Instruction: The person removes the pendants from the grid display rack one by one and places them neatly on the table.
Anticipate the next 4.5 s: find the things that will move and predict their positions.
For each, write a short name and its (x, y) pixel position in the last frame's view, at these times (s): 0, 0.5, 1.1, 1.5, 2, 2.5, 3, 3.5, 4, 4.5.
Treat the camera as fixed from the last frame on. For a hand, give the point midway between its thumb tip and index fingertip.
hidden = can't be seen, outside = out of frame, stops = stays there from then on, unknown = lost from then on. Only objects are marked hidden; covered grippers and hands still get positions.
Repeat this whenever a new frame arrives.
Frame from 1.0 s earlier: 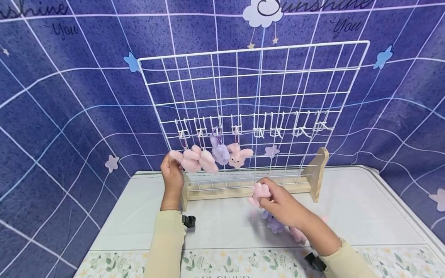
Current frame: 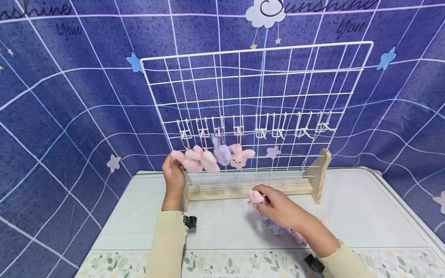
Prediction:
pink plush bunny pendant: (256, 198) (256, 198) (256, 203) (253, 206) (252, 210) (255, 220) (261, 224) stops
right hand: (247, 200) (249, 198) (249, 203) (248, 206) (248, 209) (251, 221) (256, 225) (261, 219) (248, 195) (240, 169)

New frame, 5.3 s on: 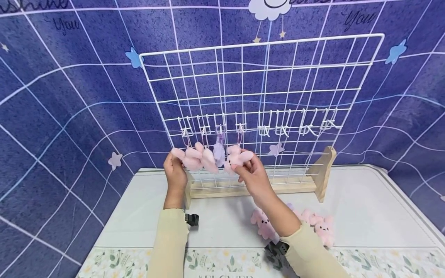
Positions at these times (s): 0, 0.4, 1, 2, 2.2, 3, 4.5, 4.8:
pink plush bunny pendant: (236, 159) (242, 162) (246, 162) (251, 170) (250, 174) (243, 183) (246, 210) (247, 216)
right hand: (231, 159) (237, 162) (243, 163) (252, 161) (251, 165) (241, 177) (242, 204) (243, 210)

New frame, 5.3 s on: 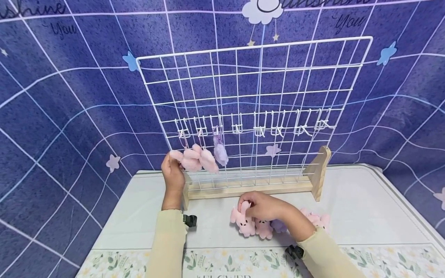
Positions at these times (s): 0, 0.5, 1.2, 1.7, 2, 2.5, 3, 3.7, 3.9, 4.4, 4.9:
pink plush bunny pendant: (244, 220) (246, 221) (247, 227) (243, 231) stops
purple plush bunny pendant: (220, 152) (220, 152) (220, 152) (220, 152) (220, 152) (220, 152) (221, 152) (216, 155) (219, 154) (223, 154) (230, 162)
right hand: (240, 213) (242, 213) (245, 215) (235, 197) (228, 186) (216, 179) (215, 175) (218, 174) (221, 174) (226, 173) (232, 173)

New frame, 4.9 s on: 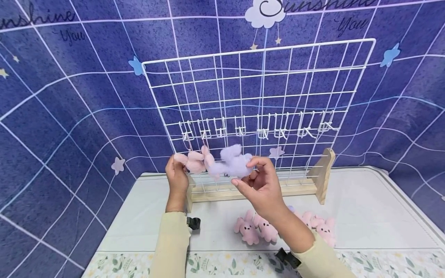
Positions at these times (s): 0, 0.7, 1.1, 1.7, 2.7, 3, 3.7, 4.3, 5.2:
purple plush bunny pendant: (234, 164) (236, 177) (231, 185) (227, 211) (224, 222) (223, 218) (223, 219) (225, 226) (223, 230)
right hand: (236, 175) (235, 171) (225, 184) (221, 208) (219, 222) (218, 216) (218, 219) (224, 230) (228, 240)

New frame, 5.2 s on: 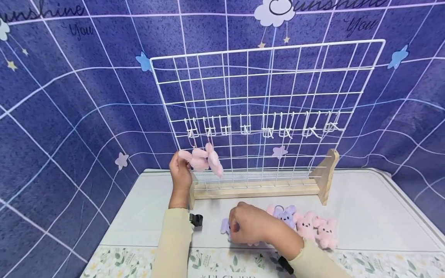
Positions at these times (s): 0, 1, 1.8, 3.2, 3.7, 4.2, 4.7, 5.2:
pink plush bunny pendant: (213, 159) (213, 159) (215, 155) (224, 185) (222, 189) (217, 200) (215, 206) (214, 210)
right hand: (230, 237) (207, 187) (211, 184) (224, 188) (217, 188) (211, 200) (208, 205) (209, 211)

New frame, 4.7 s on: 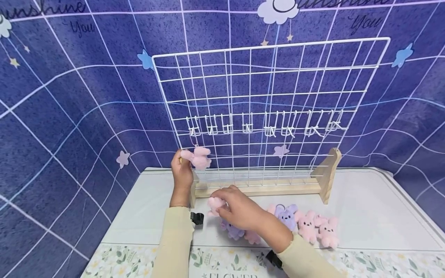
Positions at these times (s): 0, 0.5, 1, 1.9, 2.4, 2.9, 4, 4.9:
pink plush bunny pendant: (216, 205) (215, 209) (215, 216) (220, 229) stops
pink plush bunny pendant: (200, 158) (200, 158) (200, 158) (200, 158) (200, 158) (198, 164) (207, 174) (212, 189)
right hand: (210, 204) (211, 210) (211, 216) (217, 205) (205, 189) (197, 190) (206, 189) (209, 187)

